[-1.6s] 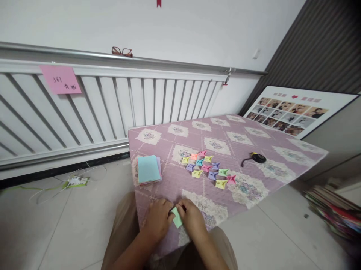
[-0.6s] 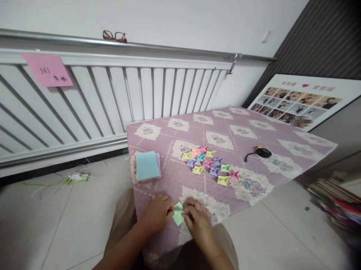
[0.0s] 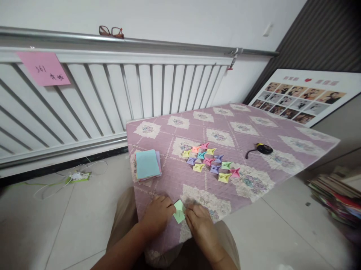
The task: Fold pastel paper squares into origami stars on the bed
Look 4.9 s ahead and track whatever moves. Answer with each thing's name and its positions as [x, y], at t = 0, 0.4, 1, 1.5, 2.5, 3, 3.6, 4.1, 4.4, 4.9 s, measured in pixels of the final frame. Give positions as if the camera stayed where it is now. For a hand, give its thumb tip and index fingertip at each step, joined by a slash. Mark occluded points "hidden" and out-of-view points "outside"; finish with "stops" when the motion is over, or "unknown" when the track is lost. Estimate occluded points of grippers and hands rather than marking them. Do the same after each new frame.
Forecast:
light green origami paper: [179, 211] [179, 212] [178, 210] [178, 211] [177, 217] [177, 213] [173, 218] stops
left hand: [173, 211]/[172, 214] [171, 213]/[173, 212] [174, 225]/[179, 214] [173, 211]/[172, 214] [173, 213]/[173, 212] [170, 210]/[170, 211] [165, 221]/[166, 223] [166, 216]/[165, 221] stops
right hand: [187, 213]/[184, 215] [189, 218]/[182, 213] [186, 222]/[178, 214] [183, 217]/[182, 219] [185, 215]/[184, 217] [185, 213]/[179, 214] [182, 221]/[180, 225] [181, 216]/[182, 222] stops

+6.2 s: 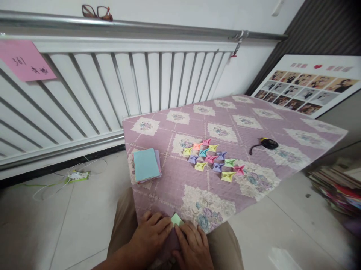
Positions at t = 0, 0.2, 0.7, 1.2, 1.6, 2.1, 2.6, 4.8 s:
left hand: [168, 236]/[173, 226] [166, 236]/[170, 226] [163, 231]/[169, 225] [169, 225]/[169, 223] [169, 223]/[170, 223] [169, 223]/[170, 221] stops
right hand: [175, 247]/[175, 227] [180, 245]/[180, 228] [186, 233]/[181, 228] [183, 227]/[180, 224] [183, 225]/[181, 225] [182, 225]/[182, 226] [181, 225]/[183, 226] [190, 219]/[183, 223]

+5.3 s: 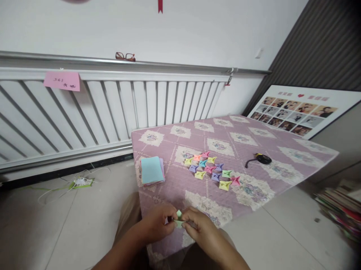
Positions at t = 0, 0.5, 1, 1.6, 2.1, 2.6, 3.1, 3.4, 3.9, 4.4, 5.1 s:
left hand: [173, 223]/[175, 225] [177, 217]/[177, 219] [179, 220]/[184, 205] [183, 222]/[184, 227] stops
right hand: [186, 224]/[184, 227] [184, 215]/[186, 224] [184, 215]/[185, 216] [187, 210]/[186, 215] [188, 208]/[189, 218] [185, 208]/[184, 220] [183, 212]/[181, 222] [181, 217]/[186, 228] [177, 221]/[185, 233] [180, 219]/[180, 221] [182, 219]/[180, 218]

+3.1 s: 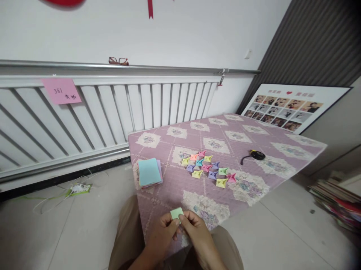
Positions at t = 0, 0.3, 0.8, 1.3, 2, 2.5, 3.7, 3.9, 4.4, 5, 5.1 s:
light green origami paper: [177, 214] [179, 223] [178, 219] [174, 222] [174, 218] stops
right hand: [180, 212]/[179, 222] [179, 217]/[184, 227] [175, 221]/[183, 232] [178, 219]/[178, 221] [181, 218]/[178, 218] [180, 219]/[179, 220] [182, 222]/[176, 221] [183, 224]/[176, 221] [185, 232]/[175, 221] [182, 240]/[173, 223] [181, 238]/[174, 224]

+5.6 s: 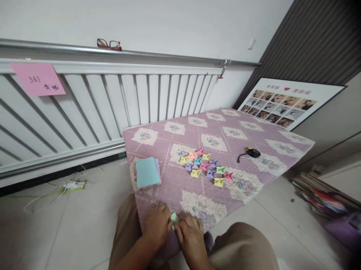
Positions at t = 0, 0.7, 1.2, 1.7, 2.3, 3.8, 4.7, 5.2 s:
light green origami paper: [174, 219] [175, 223] [179, 221] [181, 221] stops
left hand: [169, 220]/[170, 219] [168, 222]/[170, 218] [172, 218]/[173, 220] [175, 223]/[177, 225] [176, 219]/[175, 223] [178, 221]/[179, 221] [174, 234]/[177, 222] [177, 233]/[179, 220]
right hand: [178, 226]/[177, 227] [179, 222]/[178, 222] [184, 220]/[180, 221] [187, 223]/[184, 224] [187, 221]/[187, 224] [186, 218]/[186, 221] [182, 237]/[180, 224] [183, 239]/[179, 224]

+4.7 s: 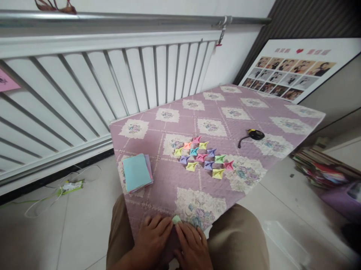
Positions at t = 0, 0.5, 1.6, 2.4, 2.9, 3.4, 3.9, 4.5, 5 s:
light green origami paper: [176, 221] [176, 220] [176, 220] [177, 222] [178, 224] [177, 224] [184, 224] [190, 219] [186, 216]
left hand: [169, 236]/[173, 223] [171, 236]/[174, 222] [170, 222]/[171, 224] [170, 222]/[172, 224] [170, 224]/[174, 226] [172, 221]/[175, 224] [176, 221]/[178, 224] [179, 218]/[177, 220] [174, 217]/[178, 216]
right hand: [178, 240]/[174, 226] [180, 240]/[174, 225] [182, 220]/[181, 221] [183, 225]/[182, 228] [181, 229]/[180, 228] [183, 225]/[181, 227] [189, 223]/[191, 230] [202, 222]/[200, 224] [196, 216]/[193, 220]

